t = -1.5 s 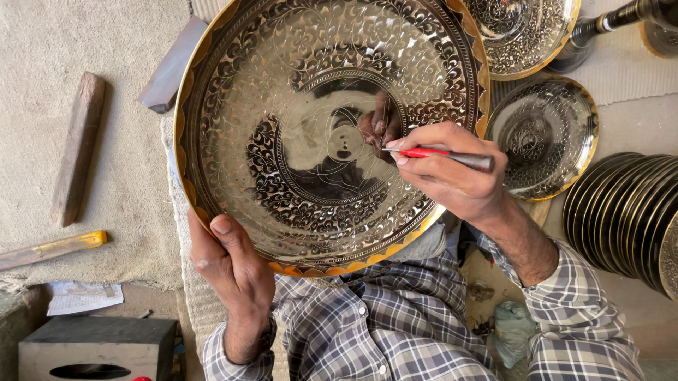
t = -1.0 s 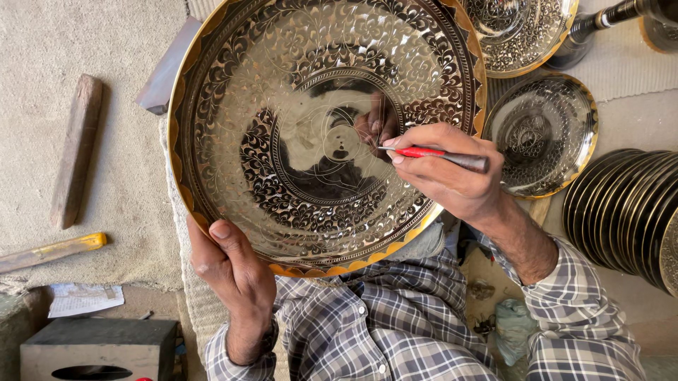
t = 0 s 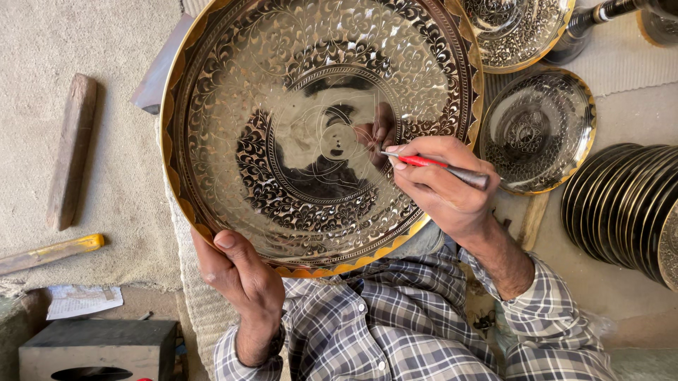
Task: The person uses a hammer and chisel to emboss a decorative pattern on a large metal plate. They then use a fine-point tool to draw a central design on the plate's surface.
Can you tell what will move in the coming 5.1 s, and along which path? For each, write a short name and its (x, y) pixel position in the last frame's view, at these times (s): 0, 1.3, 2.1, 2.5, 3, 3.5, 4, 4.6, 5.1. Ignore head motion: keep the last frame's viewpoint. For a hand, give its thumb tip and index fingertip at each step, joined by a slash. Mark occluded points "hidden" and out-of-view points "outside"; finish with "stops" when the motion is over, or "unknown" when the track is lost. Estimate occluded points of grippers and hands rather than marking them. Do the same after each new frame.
red-handled fine-point scriber: (435, 166) (428, 190) (424, 159) (416, 148) (412, 143) (410, 146) (419, 155) (421, 164) (434, 169)
left hand: (219, 231)/(228, 208) (227, 247)/(225, 216) (221, 244)/(233, 242) (201, 226)/(197, 182) (206, 230)/(180, 189) (204, 233)/(177, 195) (204, 234)/(199, 196) (206, 234)/(195, 195) (167, 106)/(201, 105)
right hand: (392, 170)/(404, 168) (387, 189)/(398, 188) (383, 171)/(389, 167) (372, 165)/(380, 160) (373, 164)/(379, 157) (373, 169)/(378, 163) (380, 173)/(389, 168) (383, 183)/(389, 176) (389, 181)/(402, 181)

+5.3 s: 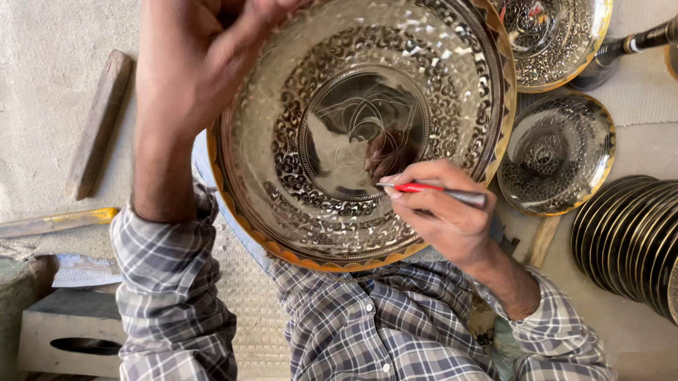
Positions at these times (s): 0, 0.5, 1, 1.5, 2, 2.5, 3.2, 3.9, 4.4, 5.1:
large engraved metal plate with gold rim: (361, 123) (365, 117) (418, 103) (426, 106) (427, 106) (429, 105) (429, 107) (431, 106) (430, 104) (439, 110)
red-handled fine-point scriber: (432, 190) (437, 185) (425, 146) (428, 148) (428, 151) (425, 156) (423, 165) (427, 176) (495, 144) (462, 151)
left hand: (271, 2)/(276, 19) (229, 139)/(241, 130) (285, 67)/(279, 41) (284, 85)/(280, 57) (287, 86)/(281, 57) (288, 85)/(282, 57) (290, 84)/(281, 55) (293, 82)/(284, 50) (327, 12)/(314, 16) (295, 101)/(288, 64)
right hand: (390, 198)/(401, 196) (388, 191)/(398, 191) (380, 142)/(390, 146) (384, 142)/(395, 148) (383, 143)/(394, 151) (381, 151)/(390, 155) (377, 165)/(390, 169) (388, 190)/(394, 184) (447, 146)/(460, 150) (413, 151)/(427, 154)

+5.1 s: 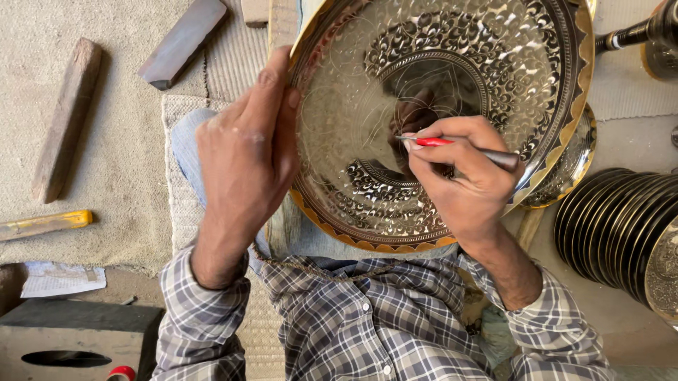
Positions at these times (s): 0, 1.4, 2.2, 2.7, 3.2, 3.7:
red-handled fine-point scriber: (459, 148) (449, 159) (446, 162) (445, 166) (445, 167) (506, 145)
left hand: (287, 96)/(279, 56) (284, 98)/(276, 60) (284, 98)/(277, 61) (284, 97)/(276, 62) (287, 99)/(276, 56) (324, 8)/outside
right hand: (409, 148)/(424, 151) (405, 149)/(415, 156) (399, 158)/(409, 158) (397, 168)/(412, 171) (405, 178)/(414, 177) (449, 141)/(464, 147)

